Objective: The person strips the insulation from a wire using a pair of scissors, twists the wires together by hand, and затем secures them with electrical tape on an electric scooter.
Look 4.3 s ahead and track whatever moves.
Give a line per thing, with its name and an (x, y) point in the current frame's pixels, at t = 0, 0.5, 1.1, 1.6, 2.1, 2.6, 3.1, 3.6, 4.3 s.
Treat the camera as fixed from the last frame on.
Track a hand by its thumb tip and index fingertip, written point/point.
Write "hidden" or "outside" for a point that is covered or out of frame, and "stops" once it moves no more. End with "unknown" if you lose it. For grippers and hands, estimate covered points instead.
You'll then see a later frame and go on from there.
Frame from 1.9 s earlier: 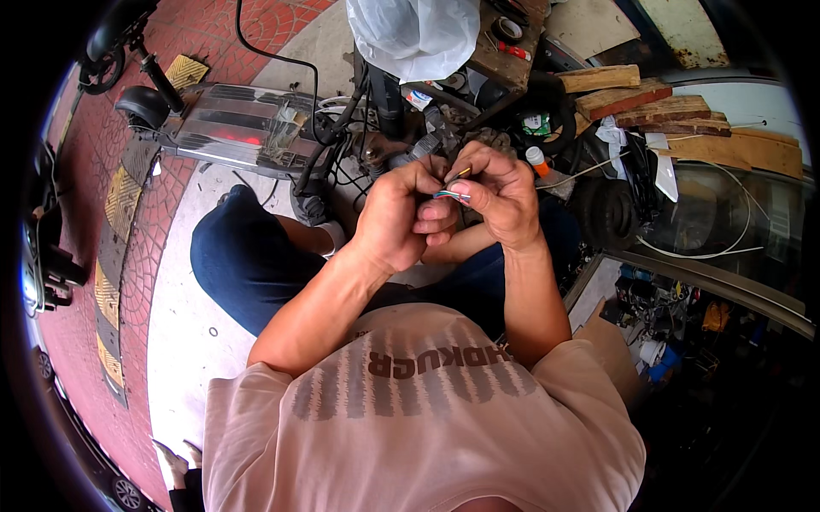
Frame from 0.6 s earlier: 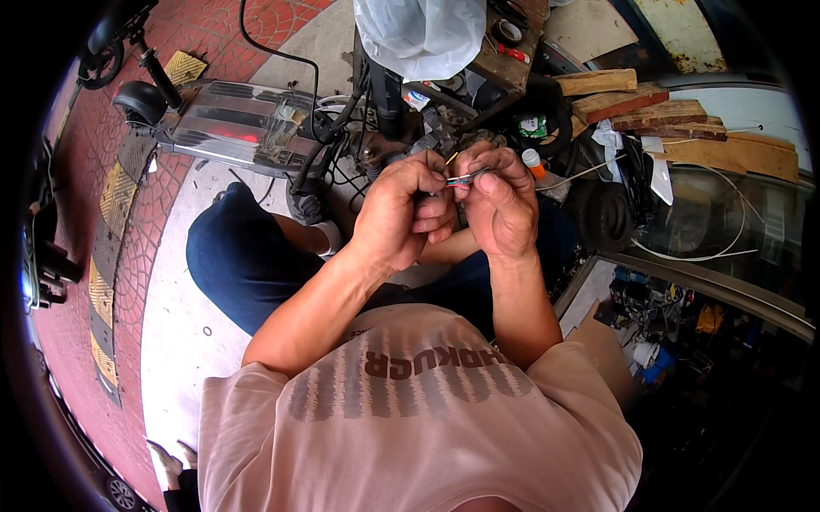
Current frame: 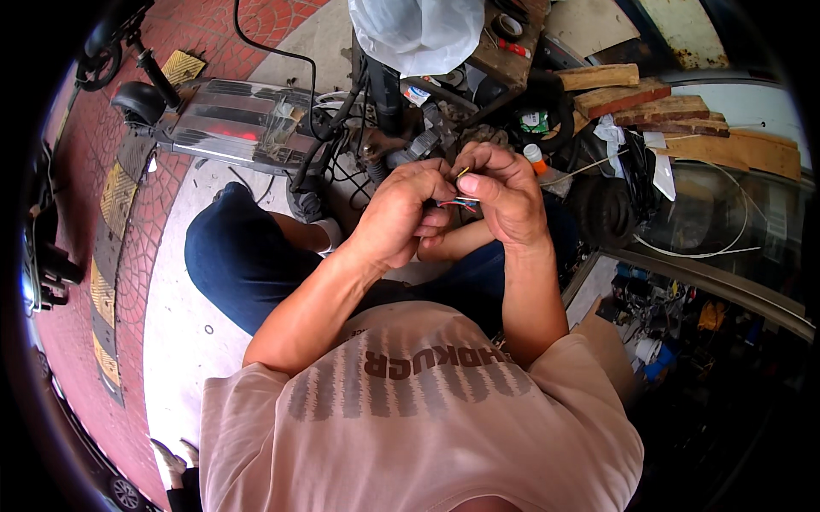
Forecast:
short connector cable with multicolored wires: (457, 198) (455, 191) (456, 187) (458, 187) (451, 166) stops
left hand: (447, 187)/(437, 194) (447, 176)/(445, 185) (443, 174)/(438, 181) (447, 167)/(445, 184) (438, 170)/(443, 175) (440, 170)/(445, 169) (440, 171)/(444, 170) (439, 170)/(443, 169) (447, 174)/(445, 169)
right hand: (469, 183)/(461, 176) (471, 173)/(464, 167) (481, 165)/(474, 158) (471, 171)/(464, 165) (498, 156)/(493, 155) (489, 158)/(485, 156) (486, 158)/(483, 156) (483, 159)/(483, 156) (475, 165)/(482, 158)

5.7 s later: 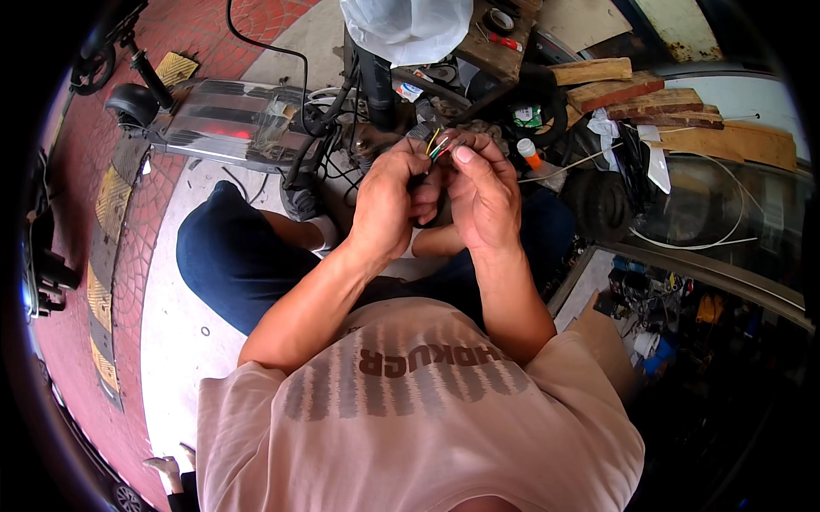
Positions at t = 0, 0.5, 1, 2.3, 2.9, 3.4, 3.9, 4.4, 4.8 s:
short connector cable with multicolored wires: (434, 151) (440, 151) (441, 158) (449, 168) (449, 162) (445, 159) (440, 153) stops
left hand: (419, 159)/(429, 164) (422, 161)/(427, 167) (425, 165)/(437, 171) (434, 169)/(443, 173) (436, 154)/(443, 159) (427, 151)/(436, 158) (422, 151)/(433, 155) (427, 159)/(440, 157) (427, 159)/(440, 156)
right hand: (461, 152)/(456, 145) (472, 146)/(467, 136) (473, 153)/(464, 144) (468, 162)/(461, 155) (464, 166)/(463, 165) (449, 169)/(454, 167) (491, 157)/(489, 148) (482, 148)/(474, 143) (481, 146)/(473, 141)

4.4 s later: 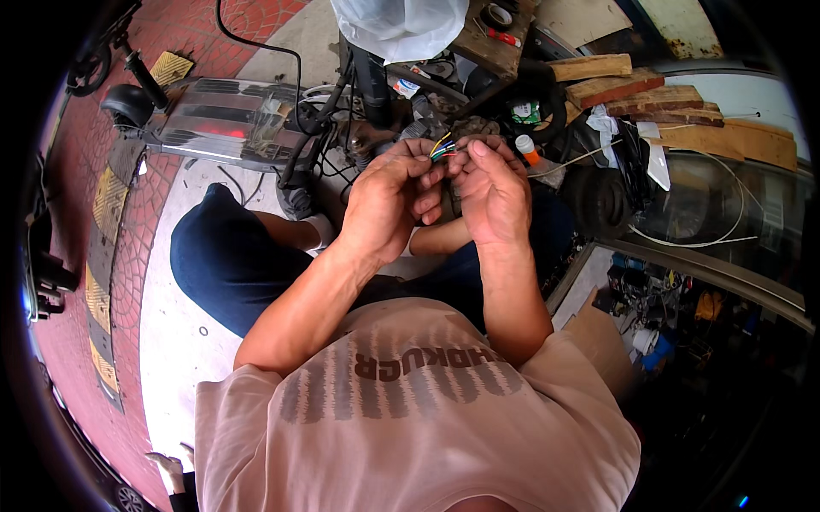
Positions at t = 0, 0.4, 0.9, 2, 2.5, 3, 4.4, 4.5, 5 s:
left hand: (423, 157)/(436, 155) (423, 158)/(437, 155) (423, 158)/(437, 155) (431, 154)/(431, 159) (431, 163)/(429, 165) (434, 168)/(432, 164) (436, 170)/(439, 162) (439, 171)/(438, 164) (437, 160)/(435, 151)
right hand: (479, 146)/(472, 141) (479, 144)/(471, 139) (478, 143)/(469, 140) (471, 148)/(468, 140) (457, 164)/(461, 158) (456, 164)/(464, 157) (456, 158)/(455, 153) (458, 158)/(457, 153) (460, 147)/(457, 141)

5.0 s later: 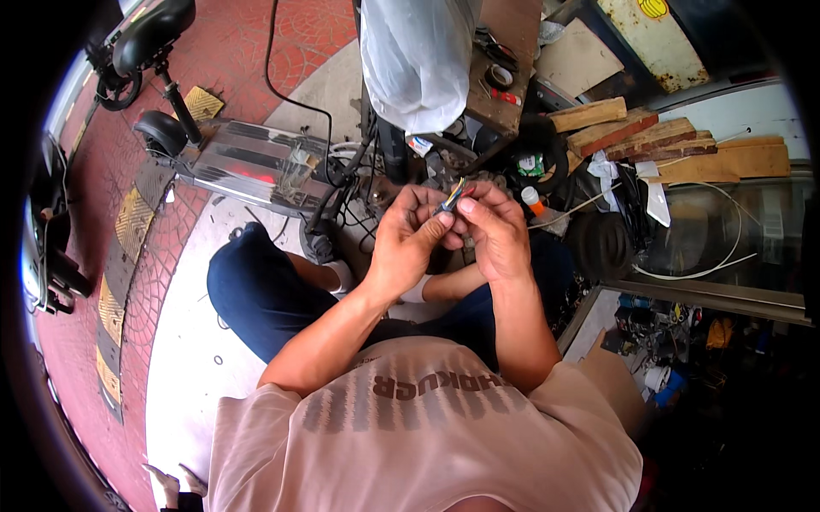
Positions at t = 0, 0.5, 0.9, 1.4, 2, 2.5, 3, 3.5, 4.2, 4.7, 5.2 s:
short connector cable with multicolored wires: (451, 198) (432, 189) (429, 158) (454, 201) (524, 116) (493, 63) (518, 23) hidden hidden hidden hidden
long black scooter cable: (320, 111) (320, 111) (320, 111) (320, 111) (320, 111) (320, 111) (320, 111) (320, 111) (336, 14) outside outside
white plastic bag: (416, 58) (416, 58) (416, 58) (416, 58) (416, 58) (416, 58) (416, 58) outside (415, 3) outside outside
left hand: (448, 214)/(447, 206) (429, 200)/(424, 202) (417, 168)/(421, 173) (450, 199)/(444, 210) (237, 61)/(245, 49) unknown
right hand: (467, 202)/(465, 197) (440, 194)/(444, 193) (441, 166)/(448, 163) (467, 212)/(473, 204) (527, 109)/(525, 112) (491, 73)/(496, 69) (538, 28)/(532, 24) unknown

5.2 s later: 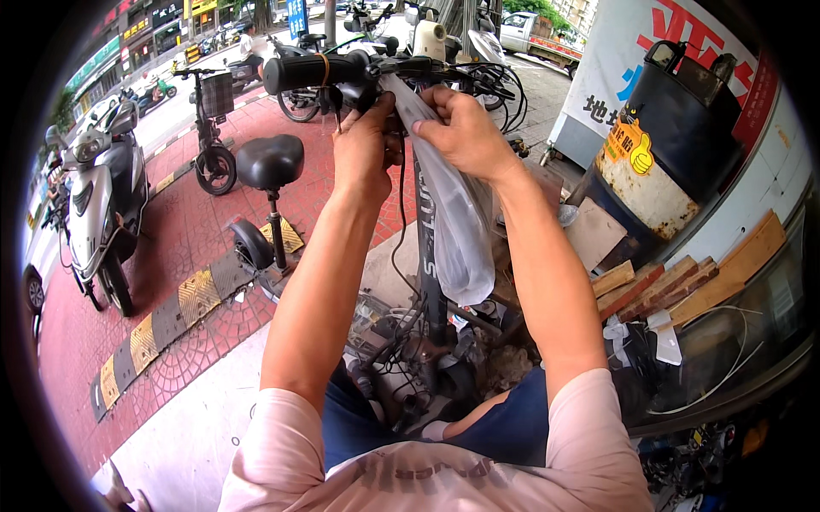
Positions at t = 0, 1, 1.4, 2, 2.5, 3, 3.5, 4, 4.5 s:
long black scooter cable: (402, 192) (512, 167) (562, 165) (519, 175) (492, 162) (497, 154) (496, 145) (497, 152) (468, 143)
white plastic bag: (455, 211) (477, 213) stops
left hand: (386, 96)/(395, 107) (396, 98)/(406, 89) (521, 128)/(524, 113) (476, 69)/(473, 65) (486, 71)/(468, 66) (488, 72)/(470, 68) (486, 71)/(470, 69) (485, 72)/(473, 59) (514, 216)/(513, 203)
right hand: (416, 122)/(415, 114) (538, 197)/(527, 205) (529, 82)/(534, 82) (503, 97)/(504, 101) (493, 159)/(498, 160) (493, 154)/(494, 161) (487, 149)/(490, 155) (493, 159)/(495, 159) (528, 209)/(525, 208)

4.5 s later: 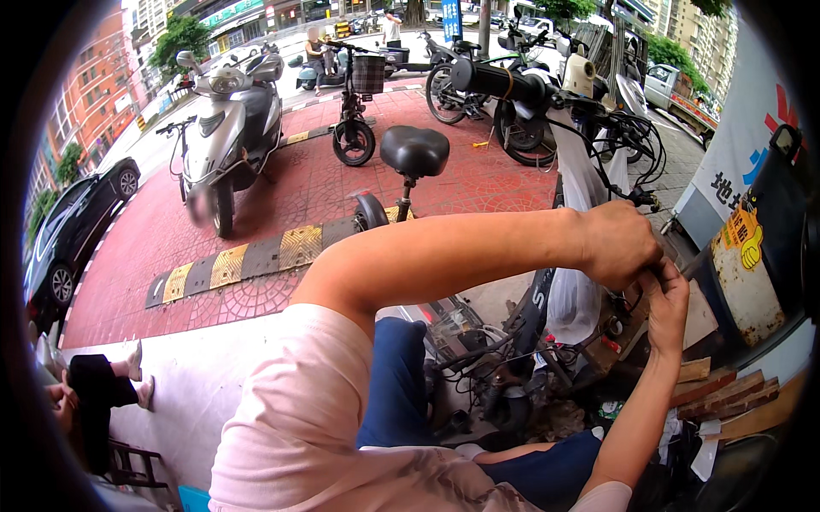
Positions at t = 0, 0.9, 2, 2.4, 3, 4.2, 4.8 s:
long black scooter cable: (607, 192) (597, 220) (548, 325) (558, 287) (537, 265) (584, 270) (578, 275)
black-handled scissors: (624, 305) (624, 305) (624, 305) (614, 296) (616, 348) (587, 317) (576, 322)
left hand: (630, 274)/(631, 261) (601, 313)/(621, 302) (548, 330)/(535, 318) (557, 290)/(544, 287) (535, 265)/(526, 266) (580, 283)/(572, 282) (554, 276)/(574, 279)
right hand: (643, 270)/(641, 269) (610, 308)/(610, 300) (625, 338)/(626, 336) (623, 313)/(623, 306) (602, 372)/(579, 362) (587, 335)/(570, 307) (583, 346)/(560, 312)

